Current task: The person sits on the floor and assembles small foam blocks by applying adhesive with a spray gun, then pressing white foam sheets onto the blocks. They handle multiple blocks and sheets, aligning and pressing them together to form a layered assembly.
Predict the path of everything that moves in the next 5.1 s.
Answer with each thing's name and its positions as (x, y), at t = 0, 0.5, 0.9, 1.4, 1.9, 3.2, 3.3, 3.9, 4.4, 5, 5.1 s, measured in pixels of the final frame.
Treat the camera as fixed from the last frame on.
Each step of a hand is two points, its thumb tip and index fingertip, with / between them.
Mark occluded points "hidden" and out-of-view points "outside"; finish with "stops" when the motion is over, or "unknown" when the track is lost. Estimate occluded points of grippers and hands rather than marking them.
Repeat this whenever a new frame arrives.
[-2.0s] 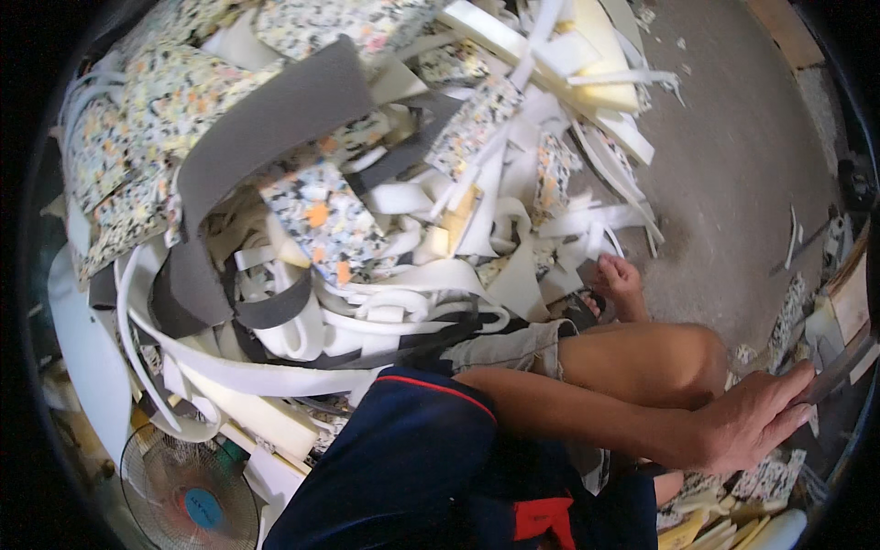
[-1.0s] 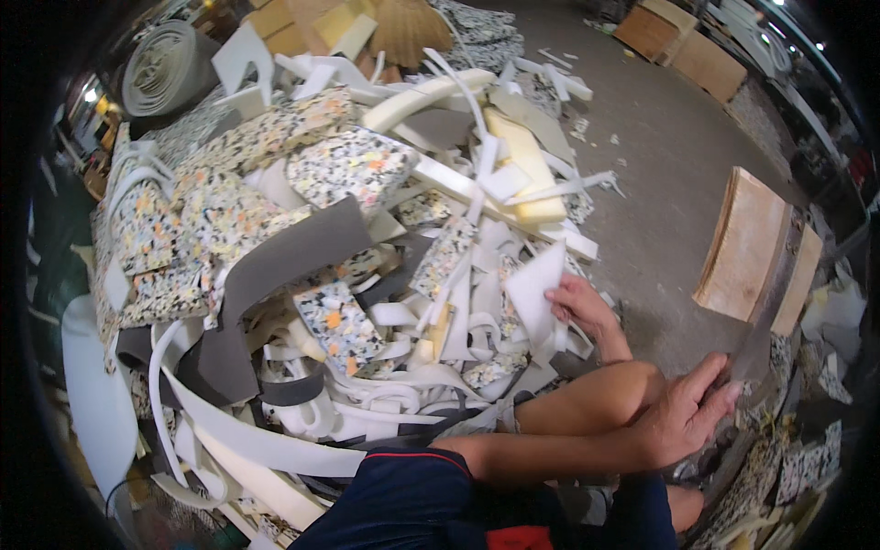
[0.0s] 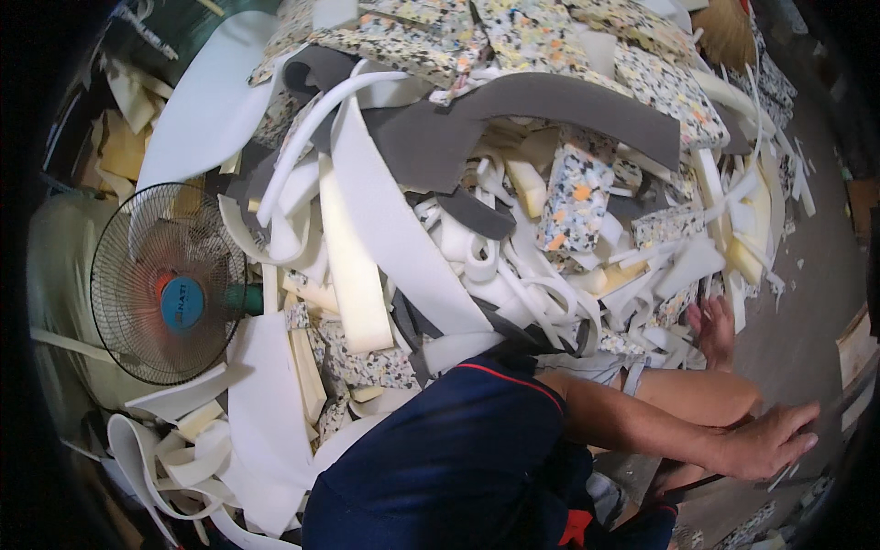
wooden board with metal ruler handle: (857, 371) hidden (872, 264) (844, 277) (851, 327) outside outside hidden (479, 83) (497, 101) (491, 43)
white foam sheet with long curved tail: outside outside outside outside outside outside outside outside (688, 68) (666, 67) (702, 79)
left hand: (807, 440)/(805, 427) (814, 415)/(816, 406) (814, 352)/(806, 354) (786, 346)/(778, 353) (787, 377)/(774, 392) outside outside outside (474, 244)/(472, 211) (484, 227)/(481, 210) (520, 172)/(500, 160)
right hand: (713, 300)/(706, 300) (760, 378)/(761, 369) (782, 415)/(780, 400) (759, 422)/(753, 414) (738, 450)/(734, 442) (705, 469)/(698, 467) (707, 467)/(700, 466) (761, 451)/(757, 444) (760, 179)/(730, 189) (709, 103)/(728, 103) (735, 118)/(740, 105)

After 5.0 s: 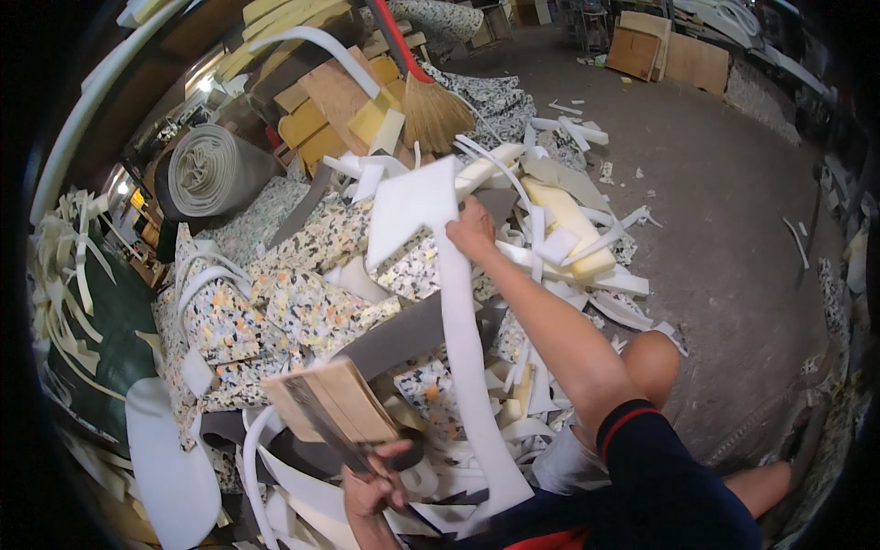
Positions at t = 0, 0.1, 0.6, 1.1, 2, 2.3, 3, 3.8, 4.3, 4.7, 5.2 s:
wooden board with metal ruler handle: (327, 408) (292, 380) (438, 148) (633, 124) (757, 234) (758, 265) (756, 282) (750, 285) stops
white foam sheet with long curved tail: (419, 206) (444, 188) (629, 204) (714, 271) (781, 371) (771, 372) (766, 365) (763, 369) (760, 365) (757, 364) (749, 358)
left hand: (386, 483)/(380, 470) (373, 442)/(361, 439) (550, 236)/(520, 227) (691, 266)/(666, 249) (694, 271)/(698, 225) (697, 301)/(702, 258) (696, 316)/(704, 273) (689, 313)/(697, 282) (687, 322)/(696, 277) (684, 323)/(694, 281) (683, 321)/(691, 283)
right hand: (450, 224)/(463, 200) (469, 220)/(466, 200) (700, 282)/(690, 237) (793, 303)/(791, 271) (837, 358)/(839, 342) (826, 355)/(827, 341) (816, 348)/(818, 339) (813, 353)/(816, 339) (811, 347)/(813, 335) (808, 345)/(809, 336) (801, 339)/(801, 338)

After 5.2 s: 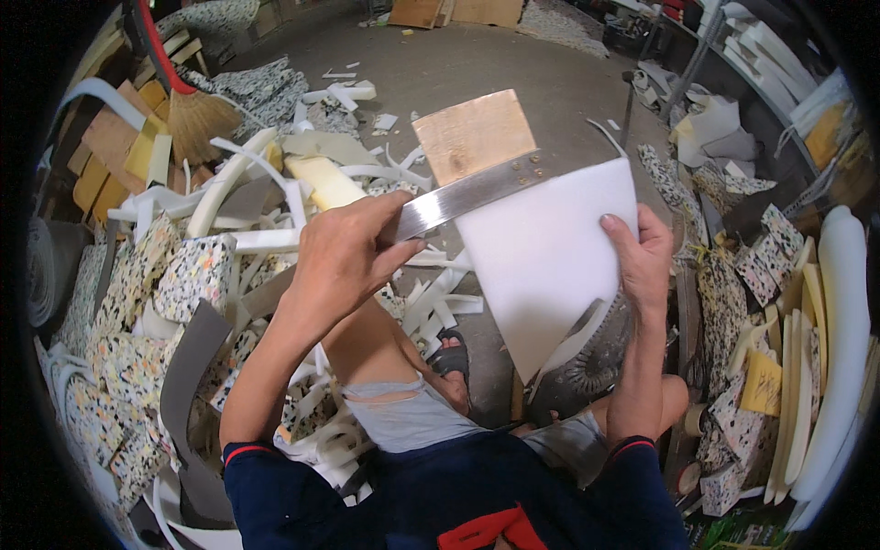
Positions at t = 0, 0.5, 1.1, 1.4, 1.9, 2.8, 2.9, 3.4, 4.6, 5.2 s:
wooden board with metal ruler handle: (481, 184) (475, 188) (467, 196) (463, 194) (463, 199) (499, 162) (499, 164) (491, 168) (495, 172) (493, 179)
white foam sheet with long curved tail: (550, 254) (543, 256) (541, 257) (540, 254) (540, 258) (578, 183) (578, 185) (572, 190) (583, 201) (589, 206)
left hand: (411, 245)/(406, 202) (409, 250)/(401, 209) (410, 262)/(401, 218) (410, 260)/(398, 214) (410, 264)/(399, 221) (459, 215)/(439, 193) (458, 217)/(440, 193) (452, 221)/(435, 207) (448, 233)/(437, 201) (443, 242)/(435, 201)
right hand: (604, 216)/(605, 216) (601, 210)/(598, 212) (602, 220)/(605, 220) (598, 207)/(596, 212) (592, 199)/(589, 210) (534, 264)/(549, 203) (540, 256)/(543, 204) (556, 245)/(541, 205) (474, 290)/(506, 204) (466, 281)/(526, 197)

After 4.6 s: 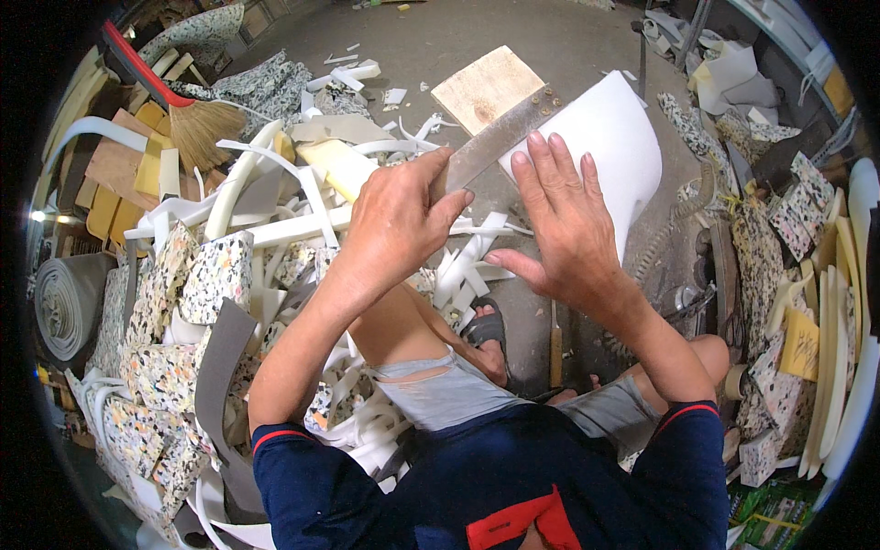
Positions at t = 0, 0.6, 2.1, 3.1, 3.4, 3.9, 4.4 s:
wooden board with metal ruler handle: (505, 126) (504, 134) (571, 211) (539, 226) (534, 235) stops
white foam sheet with long curved tail: (605, 148) (612, 153) (611, 186) (584, 210) (582, 231) stops
long knife with wooden handle: (555, 333) (555, 333) (536, 341) (605, 269) (578, 279) (573, 276) (562, 255)
left hand: (462, 197)/(447, 164) (458, 206)/(444, 165) (530, 194)/(545, 184) (509, 196)/(526, 198) (512, 205)/(530, 206) (512, 206)/(529, 205) (505, 207)/(531, 205)
right hand: (498, 255)/(521, 159) (487, 246)/(542, 150) (539, 365)/(557, 357) (610, 300)/(617, 291) (595, 298)/(602, 289) (587, 298)/(593, 289) (578, 288)/(585, 281)

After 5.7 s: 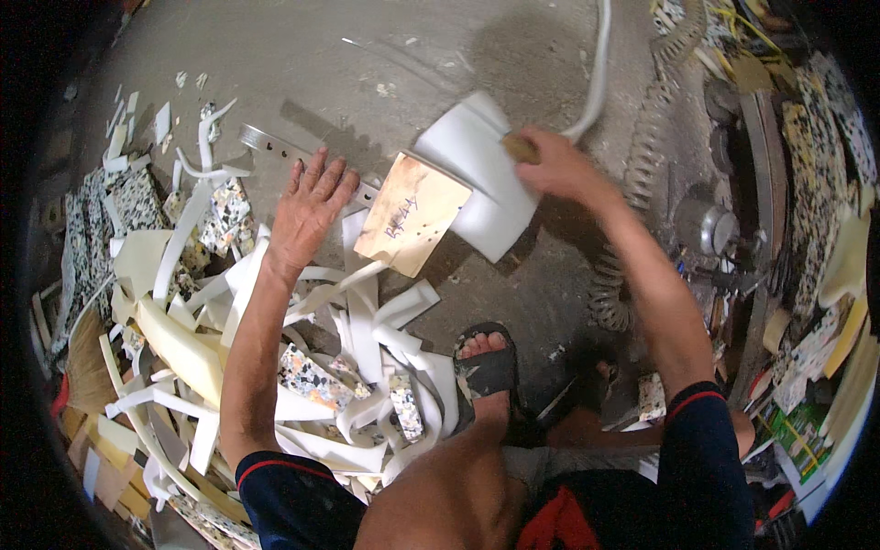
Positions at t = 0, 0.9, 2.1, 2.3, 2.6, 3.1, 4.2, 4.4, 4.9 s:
wooden board with metal ruler handle: (410, 213) (424, 155) (376, 143) (389, 138) (422, 151) (378, 157) (377, 171) (341, 161) (348, 133)
white foam sheet with long curved tail: (484, 144) (627, 42) stops
long knife with wooden handle: (465, 107) (481, 164) (520, 237) (544, 287) stops
white foam rectangle: (492, 230) hidden hidden hidden hidden (411, 195) (416, 200) (383, 176) (392, 130)
small white foam square offcut: hidden (456, 92) (429, 65) (421, 61) (436, 100) (459, 163) (477, 145) (552, 143) (413, 113)
short narrow white foam strip: hidden hidden (403, 228) (446, 259) (529, 217) (470, 254) (527, 127) (559, 202) (488, 245)
left hand: (328, 201)/(349, 173) (371, 215)/(376, 184) (355, 220)/(347, 192) (359, 227)/(348, 197) (361, 231)/(354, 202) (335, 227)/(338, 218) (339, 237)/(342, 229) (305, 231)/(308, 236) (377, 227)/(356, 215)
right hand: (529, 161)/(527, 129) (528, 230)/(534, 211) (530, 302)/(549, 249) (426, 248)/(432, 218) (553, 239)/(539, 230) (509, 236)/(544, 172) (489, 173)/(511, 145) (536, 180)/(541, 176) (480, 248)/(483, 236)

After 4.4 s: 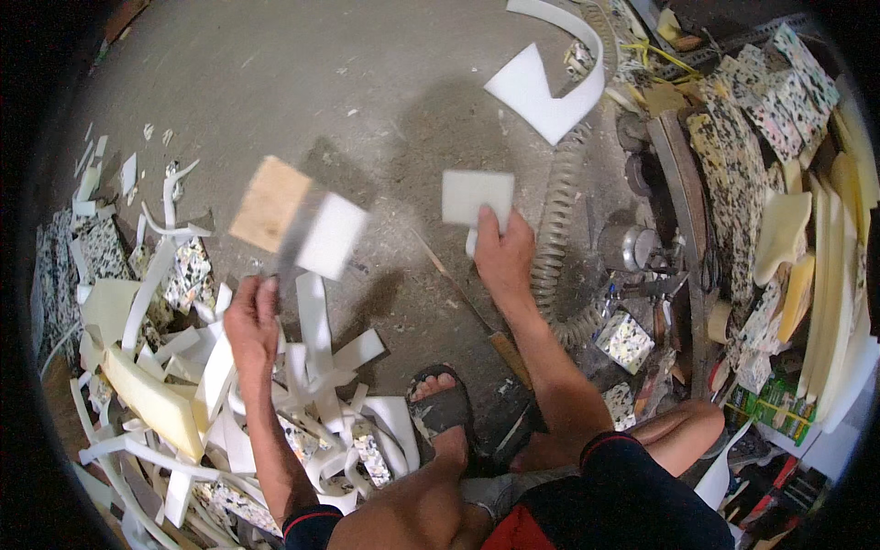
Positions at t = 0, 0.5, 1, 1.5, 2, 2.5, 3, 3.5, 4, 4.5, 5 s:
wooden board with metal ruler handle: (296, 223) (301, 198) (339, 187) (271, 223) (304, 254) (353, 275) (352, 288) (353, 292) stops
white foam sheet with long curved tail: (539, 94) (539, 94) (539, 94) (536, 89) (533, 88) (423, 137) (356, 201) (351, 208) (355, 214) (349, 217) (343, 221)
white foam rectangle: (331, 236) (338, 195) (389, 181) (310, 229) (335, 274) (362, 316) (365, 332) (367, 333) stops
small white foam square offcut: (476, 197) (355, 179) (355, 179) (355, 179) (355, 179) (355, 179) (355, 179) (355, 179) (355, 179) (355, 179) hidden
short narrow white foam strip: (473, 242) (420, 285) (363, 297) (232, 290) (217, 236) stops
left hand: (267, 285)/(268, 291) (329, 280)/(310, 271) (372, 279)/(355, 260) (272, 292)/(255, 285) (281, 317)/(270, 299) (294, 319)/(287, 277) (294, 326)/(290, 281) (291, 328)/(291, 281) (292, 329)/(292, 283) (300, 334)/(294, 292) (289, 328)/(283, 293)
right hand: (461, 230)/(466, 226) (420, 296)/(422, 285) (398, 299)/(383, 284) (549, 121)/(575, 129) (530, 92)/(558, 75) (476, 138)/(463, 80) (413, 205)/(388, 143) (411, 210)/(386, 151) (413, 213)/(388, 158) (409, 220)/(383, 164) (389, 221)/(366, 158)

